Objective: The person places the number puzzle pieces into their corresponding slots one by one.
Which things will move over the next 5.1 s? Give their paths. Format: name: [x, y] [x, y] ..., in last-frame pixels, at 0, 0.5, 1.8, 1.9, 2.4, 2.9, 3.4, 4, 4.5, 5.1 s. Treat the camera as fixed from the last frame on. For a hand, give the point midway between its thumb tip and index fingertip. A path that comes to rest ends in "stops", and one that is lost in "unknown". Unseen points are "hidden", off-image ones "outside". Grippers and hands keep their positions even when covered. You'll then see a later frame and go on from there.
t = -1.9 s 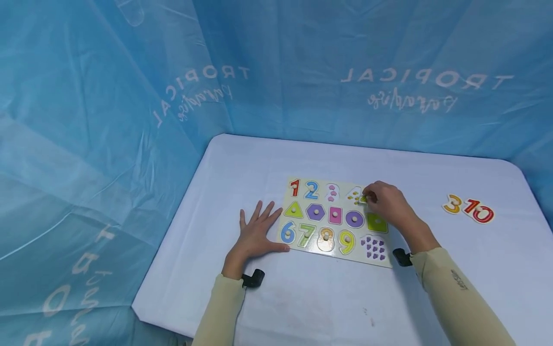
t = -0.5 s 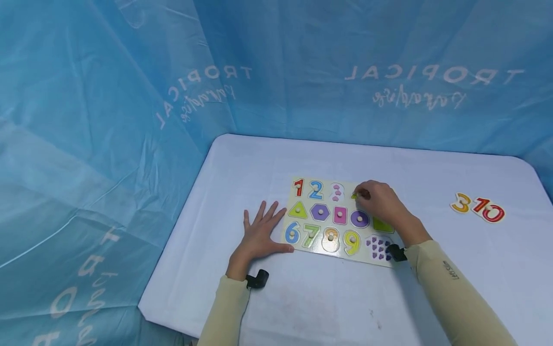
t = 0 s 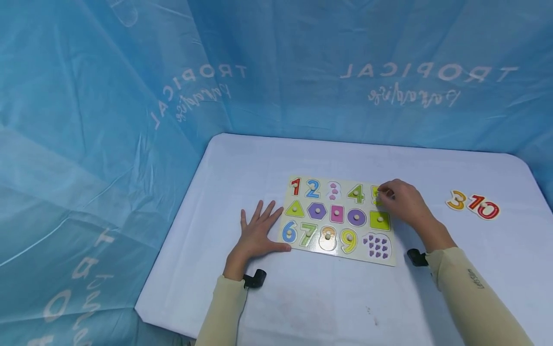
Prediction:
orange number 3 puzzle piece: [456, 200] [456, 200] [452, 196] [453, 197] [455, 196] [449, 199] [428, 191] [396, 189] [370, 191] [352, 191]
right hand: [381, 192] [396, 195] [454, 200] [456, 201] [458, 203] [452, 201] [434, 192] [402, 188] [373, 190] [355, 189]

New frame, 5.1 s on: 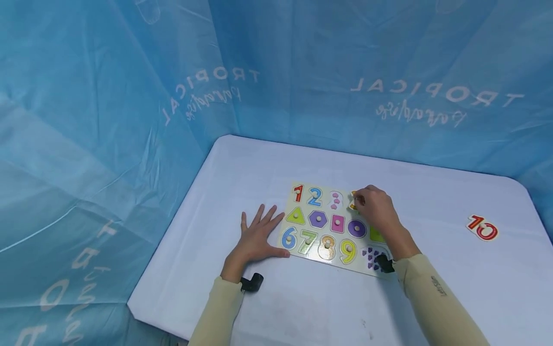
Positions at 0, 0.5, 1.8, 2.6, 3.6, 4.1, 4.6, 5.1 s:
orange number 3 puzzle piece: [354, 201] [342, 200] [335, 200] stops
red number 10 puzzle piece: [483, 228] [483, 228] [483, 228] [483, 228] [483, 228] [483, 228] [478, 224] [474, 221]
right hand: [357, 199] [343, 198] [333, 200] [350, 197] [400, 203] [424, 211] [459, 217] [480, 227]

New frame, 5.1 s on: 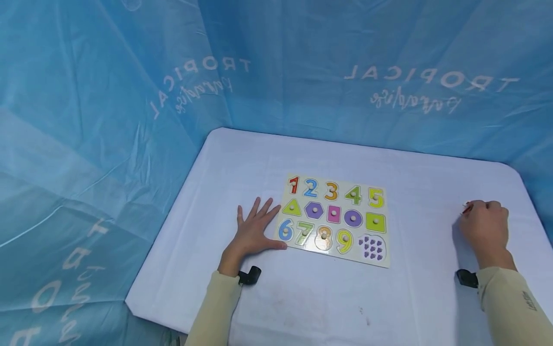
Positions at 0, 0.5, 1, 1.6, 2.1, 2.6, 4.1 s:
red number 10 puzzle piece: [469, 209] [470, 213] [446, 208] [415, 213] [399, 223] [385, 232] hidden
right hand: [474, 214] [477, 216] [452, 211] [420, 215] [402, 225] [388, 235] unknown

